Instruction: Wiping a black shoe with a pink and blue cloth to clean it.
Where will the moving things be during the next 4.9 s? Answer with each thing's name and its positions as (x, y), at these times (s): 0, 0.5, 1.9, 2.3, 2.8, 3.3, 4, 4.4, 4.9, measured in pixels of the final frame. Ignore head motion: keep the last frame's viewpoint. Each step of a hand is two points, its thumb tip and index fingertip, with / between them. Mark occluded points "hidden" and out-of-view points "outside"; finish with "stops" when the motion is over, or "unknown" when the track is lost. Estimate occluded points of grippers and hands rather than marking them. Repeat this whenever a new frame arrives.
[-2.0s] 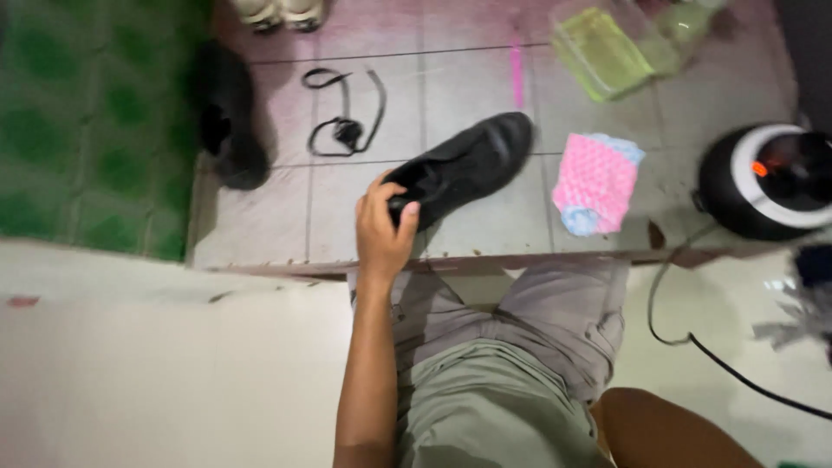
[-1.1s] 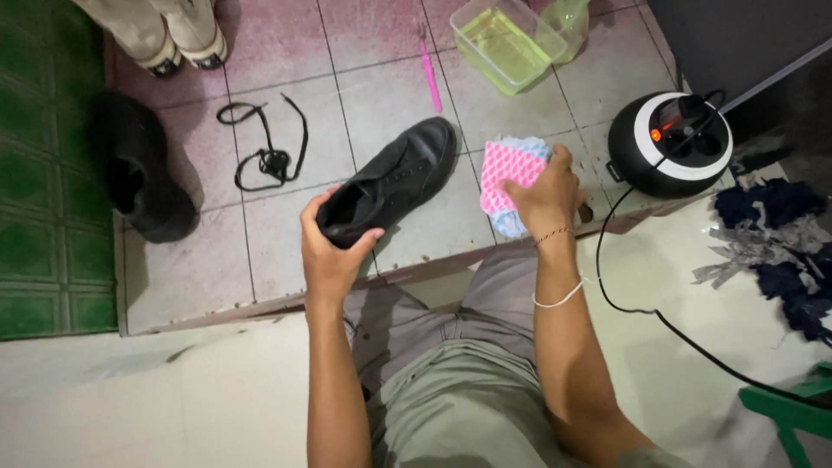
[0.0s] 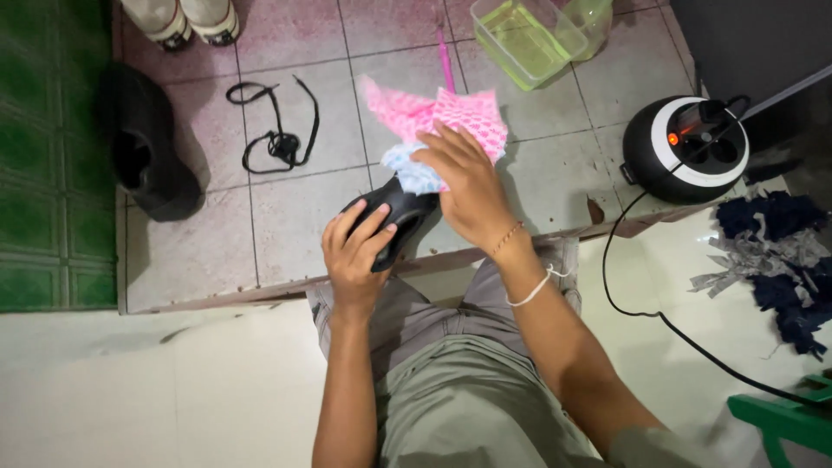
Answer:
black leather shoe: (403, 208) (402, 209) (405, 173) (389, 177) (389, 177) (391, 177) (380, 169) stops
pink and blue cloth: (439, 134) (412, 161) (570, 144) (523, 169) (492, 190) (452, 104) (434, 160) (440, 128) (429, 150)
left hand: (402, 233)/(397, 223) (394, 234)/(385, 240) (395, 230)/(362, 216) (466, 234)/(430, 190) (487, 208)/(473, 176) (382, 221)/(321, 188) (381, 207)/(330, 185) (378, 205)/(357, 209) (359, 182)/(345, 192)
right hand: (448, 170)/(412, 155) (409, 202)/(375, 188) (590, 139)/(590, 118) (535, 165)/(535, 140) (497, 202)/(492, 185) (469, 130)/(461, 92) (463, 179)/(451, 152) (450, 149)/(434, 123) (445, 170)/(411, 150)

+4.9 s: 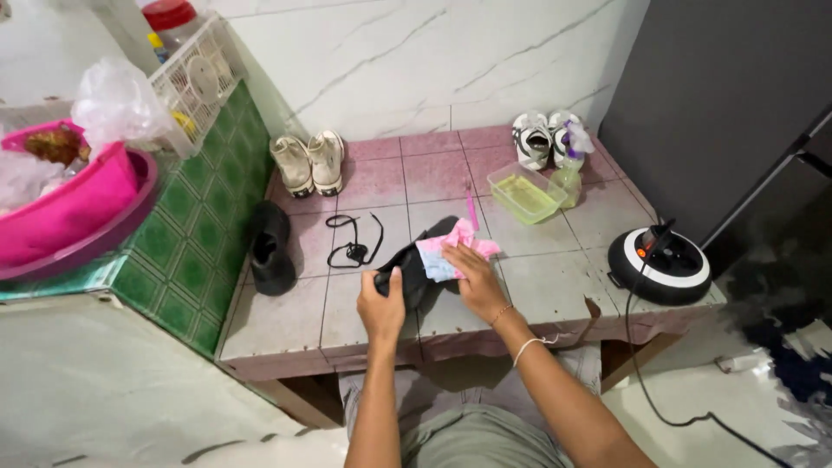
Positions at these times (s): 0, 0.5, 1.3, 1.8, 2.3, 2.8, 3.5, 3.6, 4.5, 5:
black leather shoe: (415, 266) (431, 244) (427, 262) (443, 259) (452, 257) (445, 254) (446, 253) (446, 253) (455, 249) (442, 254)
pink and blue cloth: (452, 252) (449, 250) (453, 252) (481, 249) (505, 253) (505, 258) (508, 256) (516, 244) (464, 268) (467, 283)
left hand: (398, 271)/(386, 280) (392, 263)/(399, 266) (393, 271)/(401, 283) (418, 280)/(415, 281) (427, 283)/(420, 279) (423, 281)/(405, 273) (423, 280)/(407, 273) (426, 282)/(408, 273) (439, 289)/(419, 293) (419, 279)/(406, 284)
right hand: (463, 269)/(439, 251) (452, 264)/(430, 254) (462, 267)/(442, 257) (486, 271)/(492, 248) (510, 258)/(518, 248) (504, 256)/(517, 249) (506, 260)/(517, 254) (514, 249)/(526, 243) (471, 281)/(460, 263) (471, 292)/(467, 282)

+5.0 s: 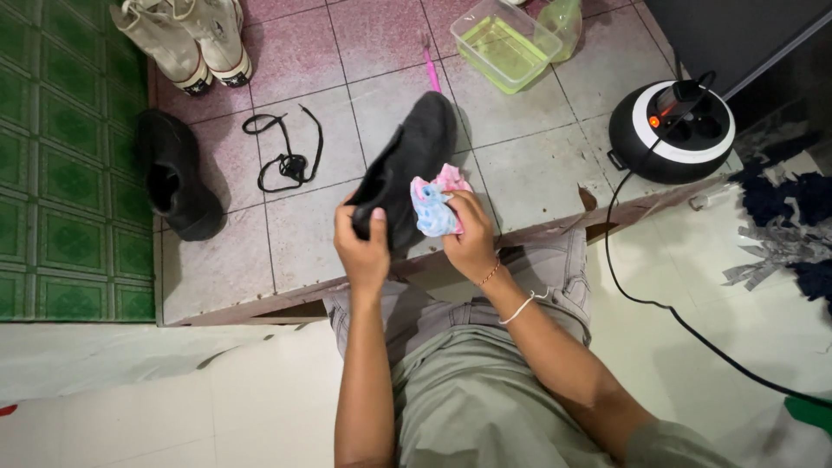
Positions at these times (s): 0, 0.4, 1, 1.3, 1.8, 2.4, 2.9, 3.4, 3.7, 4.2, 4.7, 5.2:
black leather shoe: (404, 169) (394, 169) (392, 172) (392, 164) (387, 163) (381, 161) (386, 183) (384, 183) (383, 171) (392, 162) (392, 162) (380, 162)
pink and blue cloth: (439, 202) (434, 207) (477, 170) (410, 171) (388, 220) (399, 161) (395, 107) (392, 112) (401, 159) (406, 194) (415, 194) (423, 194)
left hand: (381, 208)/(368, 215) (365, 206)/(362, 218) (342, 224)/(364, 214) (344, 226)/(365, 216) (349, 224)/(363, 219) (352, 229)/(366, 227) (361, 230)/(370, 219) (383, 225)/(366, 228) (388, 218)/(369, 225) (370, 235)/(373, 217) (368, 240)/(361, 207) (376, 234)/(369, 205)
right hand: (446, 211)/(439, 201) (441, 216)/(434, 204) (472, 192)/(488, 164) (404, 189)/(375, 178) (384, 250)/(355, 231) (382, 186)/(379, 149) (388, 126)/(382, 98) (386, 124)/(380, 107) (390, 177)/(387, 156) (380, 230)/(393, 188) (384, 251)/(404, 183) (408, 228)/(423, 181)

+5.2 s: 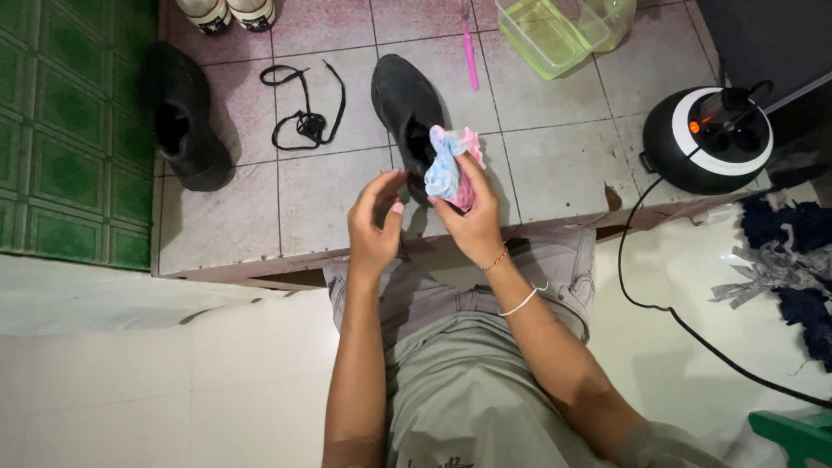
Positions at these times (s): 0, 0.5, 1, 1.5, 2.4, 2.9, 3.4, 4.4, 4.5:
black leather shoe: (412, 124) (417, 127) (428, 126) (434, 132) (447, 139) (456, 149) (439, 155) (447, 152) (448, 154)
pink and blue cloth: (452, 165) (519, 154) (536, 153) (547, 152) (519, 153) (513, 137) (478, 140) (509, 71) (514, 80)
left hand: (400, 201)/(396, 169) (411, 198)/(418, 174) (442, 172)/(434, 108) (436, 169)/(440, 108) (463, 162)/(434, 132) (446, 221)/(408, 156) (441, 222)/(402, 167) stops
right hand: (430, 199)/(456, 151) (529, 153)/(533, 147) (547, 156)/(554, 146) (549, 160)/(563, 146) (515, 174)/(509, 149) (508, 165)/(509, 130) (484, 170)/(455, 139) (511, 95)/(505, 88) (510, 110)/(504, 105)

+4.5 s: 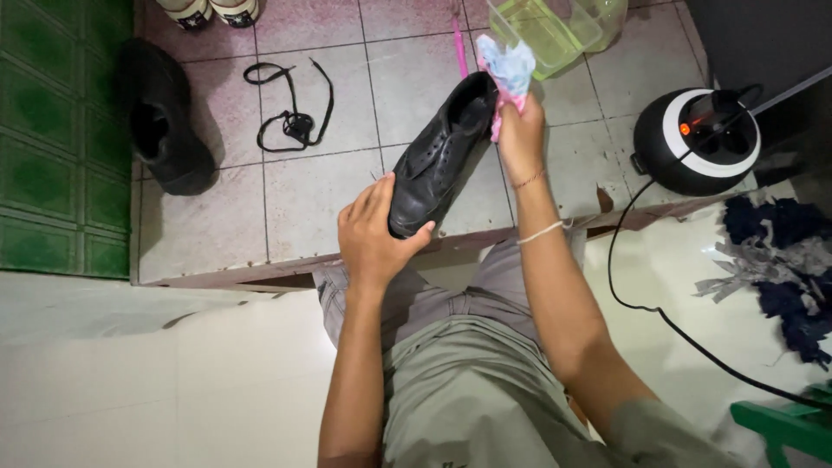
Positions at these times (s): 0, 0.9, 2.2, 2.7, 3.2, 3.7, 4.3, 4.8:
black leather shoe: (441, 155) (433, 150) (430, 146) (433, 135) (432, 150) (441, 136) (430, 154) (422, 143)
pink and blue cloth: (506, 77) (449, 147) (457, 172) (416, 168) (568, 80) (422, 184) (486, 69) (498, 83)
left hand: (435, 224)/(394, 173) (433, 222)/(390, 175) (436, 223)/(389, 174) (423, 219)/(352, 178) (410, 218)/(352, 179) (387, 211)/(365, 187) (379, 210)/(361, 177) (351, 174)/(340, 156)
right hand: (502, 107)/(496, 102) (450, 177)/(419, 148) (449, 203)/(444, 170) (405, 206)/(380, 182) (560, 109)/(568, 78) (424, 216)/(406, 189) (499, 106)/(497, 70) (512, 115)/(511, 78)

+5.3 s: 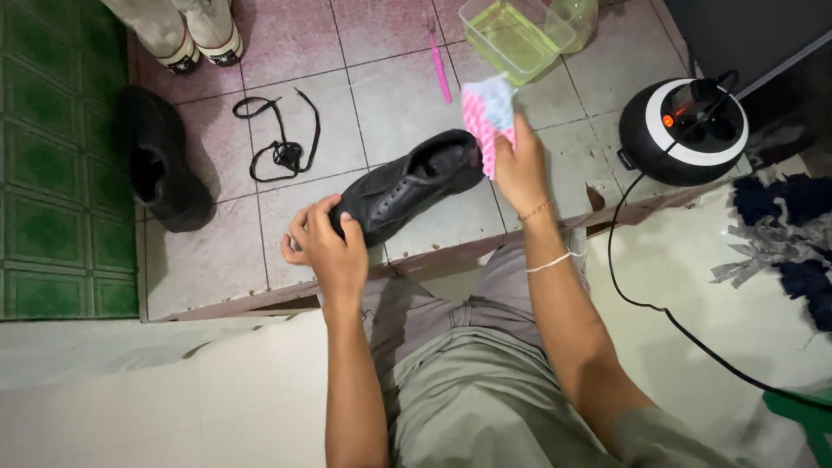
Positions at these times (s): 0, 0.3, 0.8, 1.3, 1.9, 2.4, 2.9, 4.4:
pink and blue cloth: (489, 117) (443, 127) (451, 141) (447, 143) (440, 105) (512, 119) (512, 130) (431, 101)
left hand: (350, 214)/(340, 197) (448, 195)/(406, 147) (439, 196)/(413, 167) (429, 189)/(409, 165) (439, 187)/(408, 149) (438, 172)/(425, 144) (418, 167)/(393, 136) (411, 252)/(347, 194)
right hand: (503, 138)/(498, 118) (467, 149)/(456, 118) (442, 175)/(409, 156) (432, 177)/(402, 153) (469, 132)/(451, 95) (515, 133)/(525, 114) (529, 131)/(531, 122) (444, 134)/(439, 91)

